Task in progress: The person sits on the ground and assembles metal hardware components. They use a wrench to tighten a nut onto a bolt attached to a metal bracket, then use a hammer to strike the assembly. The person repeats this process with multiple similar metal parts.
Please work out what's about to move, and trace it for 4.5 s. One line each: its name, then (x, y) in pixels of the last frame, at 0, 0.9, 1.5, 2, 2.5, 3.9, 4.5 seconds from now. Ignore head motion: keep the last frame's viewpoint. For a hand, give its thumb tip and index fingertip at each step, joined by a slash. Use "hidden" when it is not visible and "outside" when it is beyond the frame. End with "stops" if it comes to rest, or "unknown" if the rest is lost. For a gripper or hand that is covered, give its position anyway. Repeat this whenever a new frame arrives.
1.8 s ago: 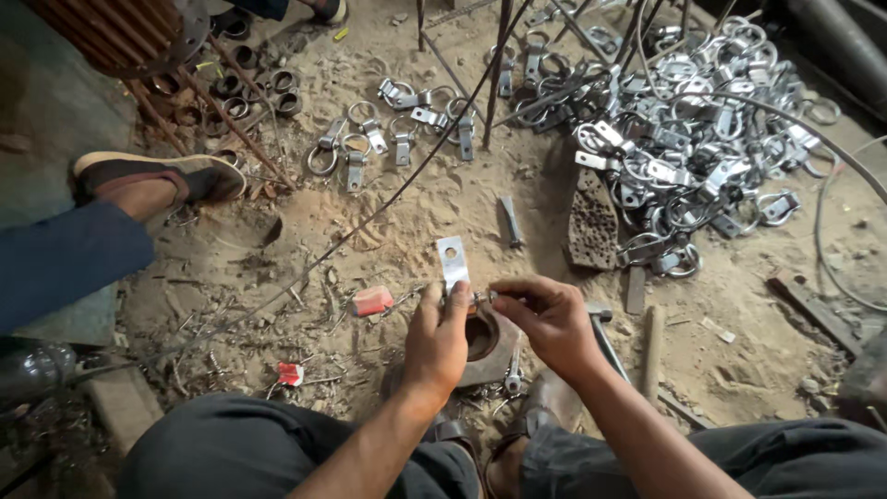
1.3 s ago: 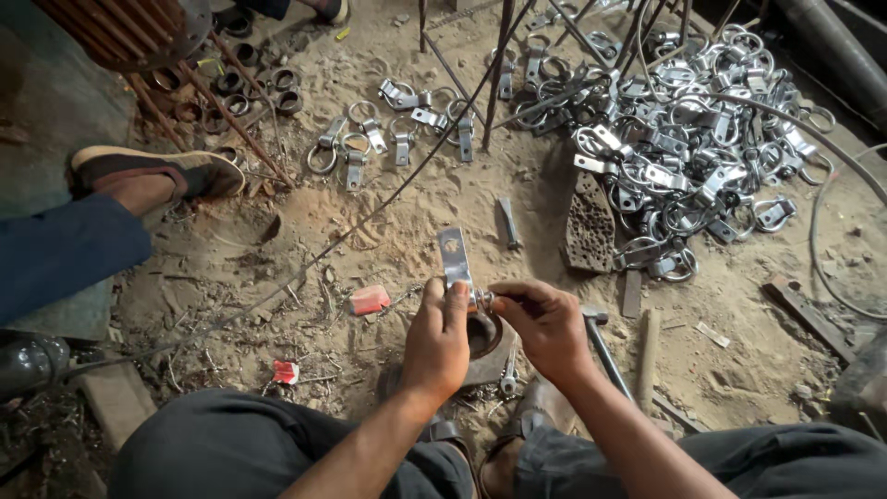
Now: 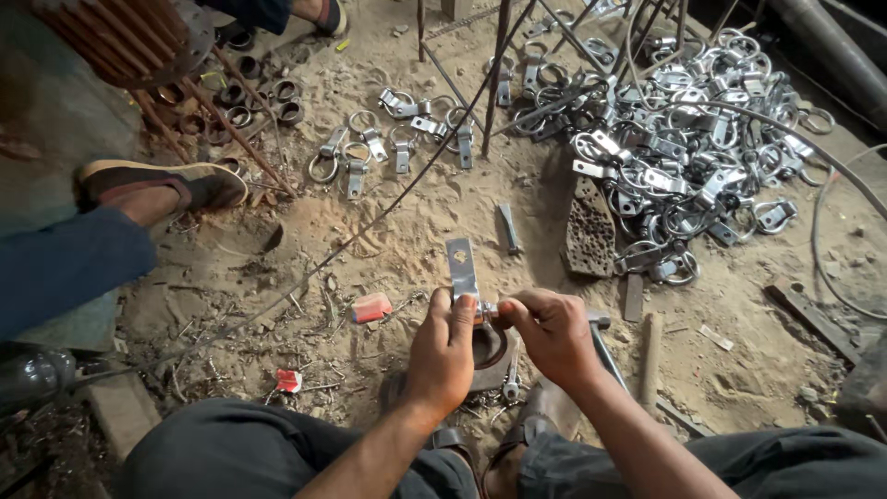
metal bracket with ring: (466, 294) (491, 284) (520, 277) (533, 268) (529, 260) (554, 302) (523, 275)
small open-end wrench: (511, 378) (511, 378) (533, 374) (552, 371) (598, 282) (597, 319) (567, 306)
small metal nut: (492, 309) (513, 300) (540, 282) (554, 278) (549, 272) (574, 312) (543, 283)
left hand: (468, 297)/(465, 308) (491, 287)/(490, 292) (514, 271)/(520, 289) (527, 266)/(534, 277) (521, 262)/(529, 278) (599, 344)/(576, 302) (542, 297)/(516, 268)
right hand: (504, 303)/(498, 306) (553, 279)/(532, 304) (549, 362)/(559, 363) (549, 340)/(560, 349) (603, 253)/(595, 244) (606, 328)/(595, 305) (579, 317)/(561, 309)

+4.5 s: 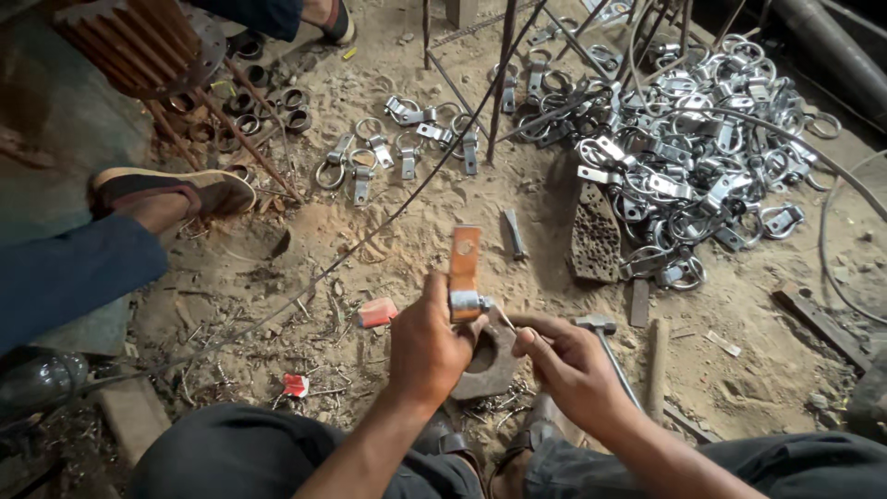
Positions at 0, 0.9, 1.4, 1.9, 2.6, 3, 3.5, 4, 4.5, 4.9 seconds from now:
metal bracket with ring: (464, 294) (481, 351) (455, 313) (451, 310) (457, 313) (450, 301) (475, 333) (464, 308) (465, 314) (483, 341)
small open-end wrench: (510, 326) (528, 357) (503, 340) (517, 331) (501, 341) (524, 327) (521, 343) (505, 338) (517, 333) (529, 347)
small metal nut: (486, 302) (501, 365) (480, 325) (476, 318) (479, 320) (475, 309) (498, 338) (486, 314) (495, 327) (505, 351)
left hand: (484, 317)/(457, 287) (507, 417)/(518, 347) (492, 353)/(469, 311) (497, 348)/(476, 306) (497, 348)/(478, 310) (495, 332)/(464, 299) (512, 378)/(507, 328) (483, 334)/(459, 303) (507, 360)/(489, 312) (511, 400)/(518, 334)
right hand: (522, 338)/(508, 328) (542, 369)/(520, 338) (511, 359)/(501, 342) (533, 345)/(523, 314) (514, 360)/(502, 335) (532, 342)/(521, 324) (532, 354)/(517, 321) (516, 355)/(493, 355) (534, 350)/(523, 318) (540, 357)/(519, 326)

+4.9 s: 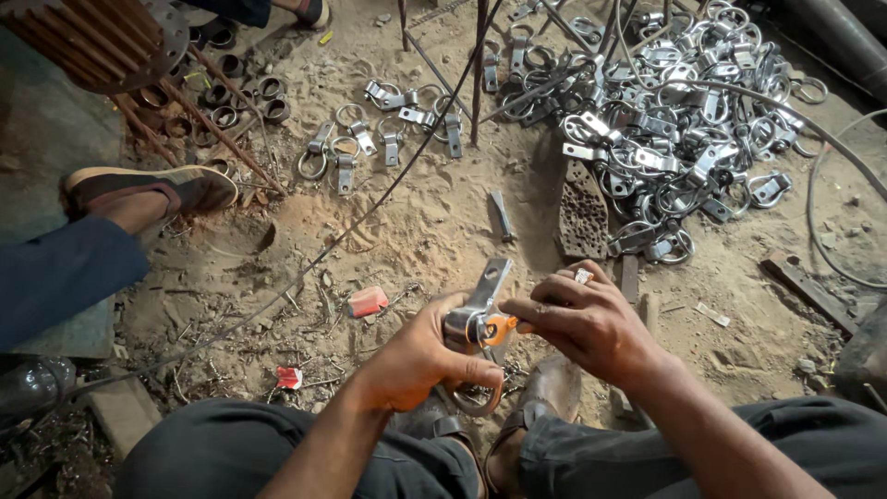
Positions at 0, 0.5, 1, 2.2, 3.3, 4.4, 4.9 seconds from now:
metal bracket with ring: (467, 322) (465, 312) (456, 289) (468, 312) (459, 301) (448, 285) (455, 296)
small open-end wrench: (514, 324) (513, 326) (499, 315) (516, 321) (507, 310) (491, 312) (502, 311)
small metal nut: (489, 330) (490, 324) (479, 296) (492, 318) (484, 306) (471, 295) (483, 300)
left hand: (496, 377)/(503, 312) (501, 360)/(494, 308) (482, 322)/(457, 285) (500, 359)/(499, 310) (495, 344)/(488, 297) (481, 319)/(452, 279) (497, 337)/(481, 290)
right hand: (524, 334)/(503, 304) (523, 336)/(506, 306) (506, 329)/(488, 312) (523, 329)/(504, 299) (520, 320)/(505, 292) (499, 328)/(495, 333) (514, 318)/(502, 293)

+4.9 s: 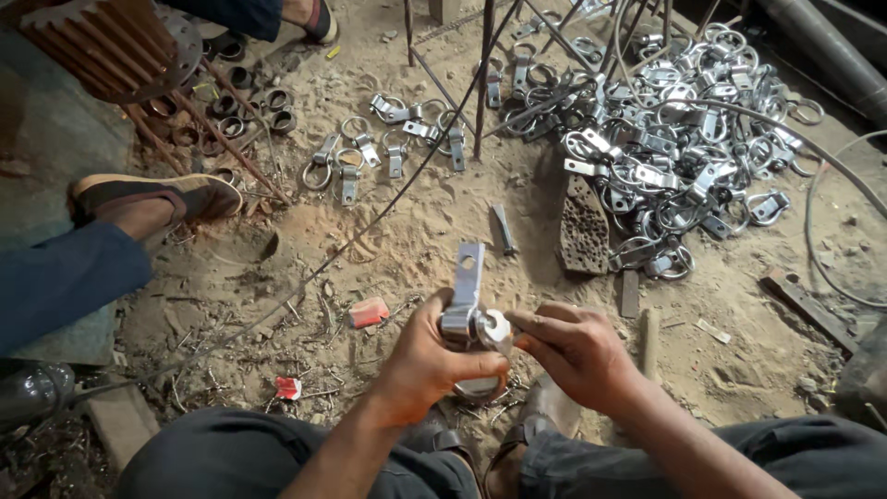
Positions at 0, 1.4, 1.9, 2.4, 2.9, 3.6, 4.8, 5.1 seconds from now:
metal bracket with ring: (460, 319) (410, 281) (505, 307) (494, 315) (502, 328) (489, 326) (474, 312) (488, 326)
small open-end wrench: (507, 334) (477, 314) (554, 293) (537, 314) (538, 321) (528, 324) stops
small metal nut: (488, 323) hidden (524, 277) (507, 293) (520, 318) (508, 320) (496, 310) (508, 319)
left hand: (502, 361)/(486, 312) (438, 278)/(431, 264) (490, 318)/(489, 261) (493, 296)/(497, 294) (539, 358)/(521, 309) (529, 369)/(505, 314) (523, 343)/(493, 296) (527, 360)/(509, 312)
right hand: (519, 342)/(507, 316) (488, 340)/(483, 340) (543, 310)/(533, 328) (531, 332)/(532, 342) (547, 329)/(539, 306) (536, 332)/(526, 310) stops

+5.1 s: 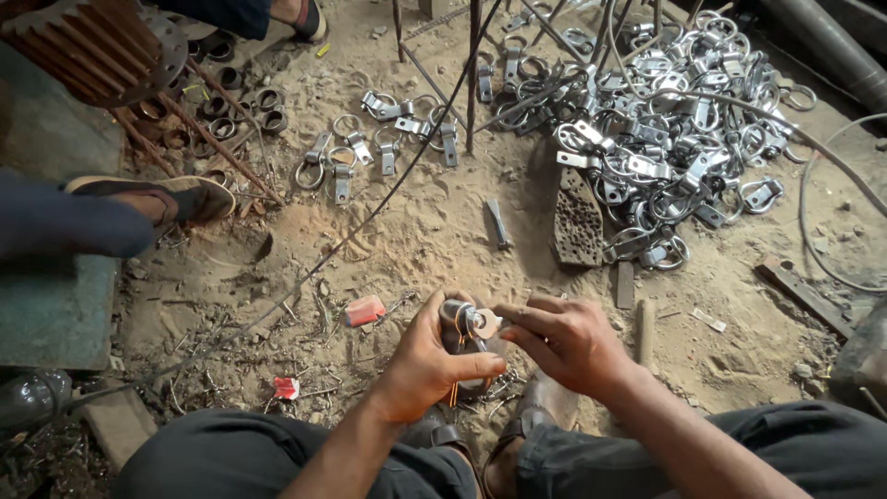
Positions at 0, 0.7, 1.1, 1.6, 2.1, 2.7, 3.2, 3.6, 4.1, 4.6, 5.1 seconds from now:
metal bracket with ring: (457, 328) (445, 305) (455, 307) (475, 314) (443, 319) (457, 307) (455, 317) (473, 334) (471, 312) (459, 302) (461, 300)
small open-end wrench: (500, 324) (487, 322) (510, 309) (518, 303) (496, 325) (500, 315) (497, 325) (511, 331) (523, 309) (595, 311) (514, 311)
small metal nut: (478, 320) (466, 305) (469, 289) (488, 283) (460, 305) (471, 307) (477, 317) (490, 327) (489, 307) (476, 294) (480, 292)
left hand: (497, 362)/(479, 313) (493, 330)/(456, 294) (483, 317)/(458, 276) (460, 331)/(462, 270) (420, 283)/(456, 320) (449, 289)/(459, 312) (495, 339)/(488, 318) (500, 345)/(498, 348) (454, 290)/(473, 313) (420, 278)/(462, 312) (419, 271)/(465, 307)
right hand: (509, 332)/(498, 310) (493, 331)/(487, 334) (495, 330)/(489, 330) (503, 319)/(500, 337) (490, 344)/(505, 348) (504, 321)/(502, 313) (506, 333)/(496, 313) (515, 327)/(507, 313) (524, 313)/(519, 298) (572, 318)/(550, 307) (545, 311)/(535, 315)

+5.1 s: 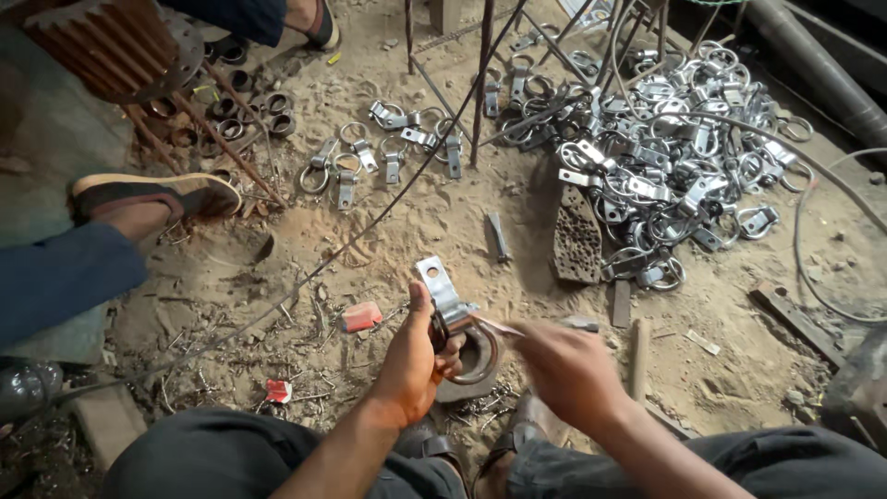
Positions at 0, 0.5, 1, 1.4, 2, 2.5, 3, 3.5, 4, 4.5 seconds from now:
metal bracket with ring: (452, 315) (465, 318) (468, 326) (452, 320) (457, 311) (480, 315) (483, 318) (477, 305) (468, 314) (469, 329)
small open-end wrench: (503, 328) (517, 297) (507, 301) (499, 312) (498, 308) (518, 288) (517, 288) (524, 287) (509, 309) (503, 311)
small metal nut: (471, 308) (485, 306) (485, 298) (470, 312) (483, 298) (496, 286) (497, 285) (494, 290) (482, 301) (478, 297)
left hand: (412, 284)/(455, 322) (464, 318)/(475, 300) (473, 318)/(471, 298) (433, 293)/(451, 321) (469, 311)/(475, 311) (474, 314)/(489, 308) (474, 331)/(465, 270) (461, 302)/(436, 300) (476, 324)/(458, 289) (440, 298)/(476, 316)
right hand: (533, 331)/(524, 334) (518, 324)/(505, 331) (505, 335)/(498, 333) (498, 355)/(489, 332) (506, 338)/(500, 350) (518, 327)/(506, 325) (521, 327)/(503, 322) (527, 327)/(505, 319) (512, 340)/(505, 332) (505, 340)/(497, 329)

